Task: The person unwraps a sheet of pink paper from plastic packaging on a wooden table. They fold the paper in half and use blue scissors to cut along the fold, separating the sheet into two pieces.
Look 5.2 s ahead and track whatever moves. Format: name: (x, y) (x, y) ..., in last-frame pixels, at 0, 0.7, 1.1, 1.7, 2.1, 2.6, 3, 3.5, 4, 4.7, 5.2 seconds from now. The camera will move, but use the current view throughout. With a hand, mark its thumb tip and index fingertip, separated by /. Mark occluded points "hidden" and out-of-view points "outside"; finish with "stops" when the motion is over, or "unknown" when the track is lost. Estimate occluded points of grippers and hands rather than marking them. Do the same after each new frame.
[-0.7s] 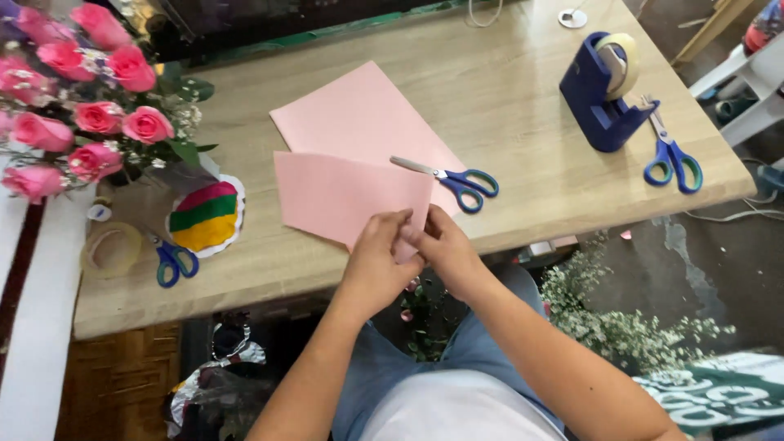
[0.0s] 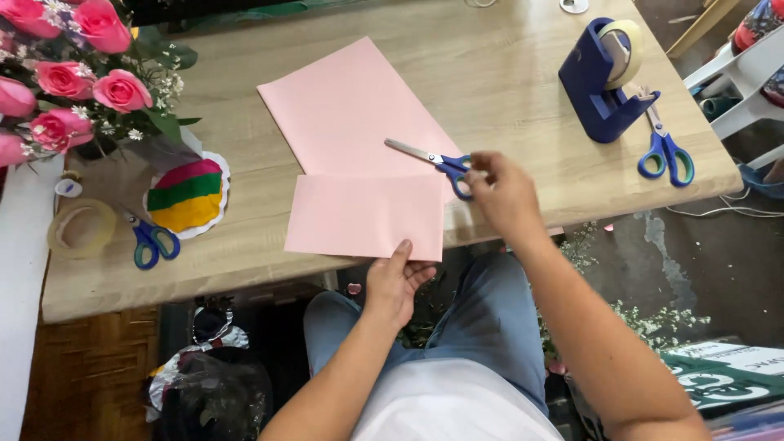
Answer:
small folded pink paper: (366, 217) (366, 207) (363, 203) (365, 208) (367, 213) (364, 206) (364, 212) (362, 221) (358, 217) (375, 227) (453, 207)
large blue-handled scissors: (443, 162) (496, 188) (472, 283) (462, 267) (461, 260) (456, 261) (457, 238) (459, 200) (452, 170) (533, 175) (533, 175)
left hand: (408, 240)/(414, 250) (416, 213)/(428, 225) (414, 207)/(423, 214) (423, 219)/(435, 226) (428, 221)/(437, 227) (424, 220)/(435, 228) (429, 231)/(434, 240) (431, 245)/(434, 254) (423, 241)/(430, 248) (444, 251)/(447, 256) (352, 220)/(374, 200)
right hand: (468, 177)/(473, 160) (503, 232)/(489, 225) (501, 319)/(465, 331) (485, 297)/(450, 309) (475, 292)/(445, 305) (466, 298)/(443, 307) (457, 264)/(447, 282) (457, 223)/(455, 247) (470, 190)/(478, 177) (443, 212)/(444, 210) (519, 185)/(525, 189)

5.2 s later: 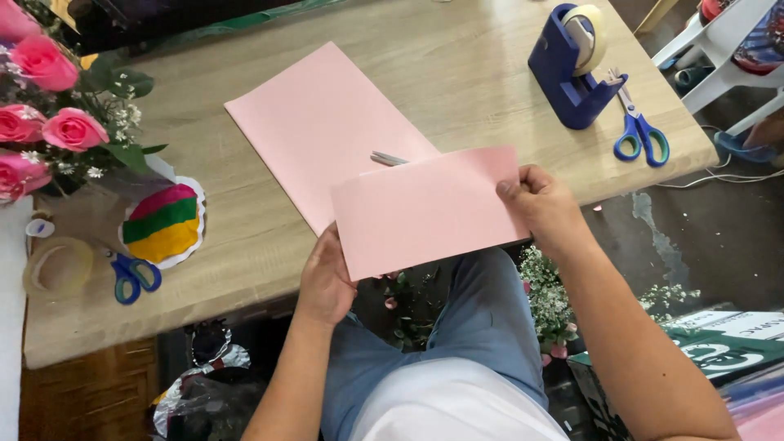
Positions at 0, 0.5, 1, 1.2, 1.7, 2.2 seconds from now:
small folded pink paper: (429, 211) (460, 197) (478, 157) (485, 146) (488, 143) (482, 140)
left hand: (327, 235)/(350, 211) (395, 197)/(390, 169) (411, 138)/(410, 126) (411, 126)/(414, 112) (424, 120)/(422, 115) (414, 120)/(412, 115)
right hand: (493, 182)/(500, 186) (533, 167)/(538, 176) (550, 150)/(554, 152) (558, 146)/(558, 147) (562, 141)/(563, 140) (553, 140)/(552, 136)

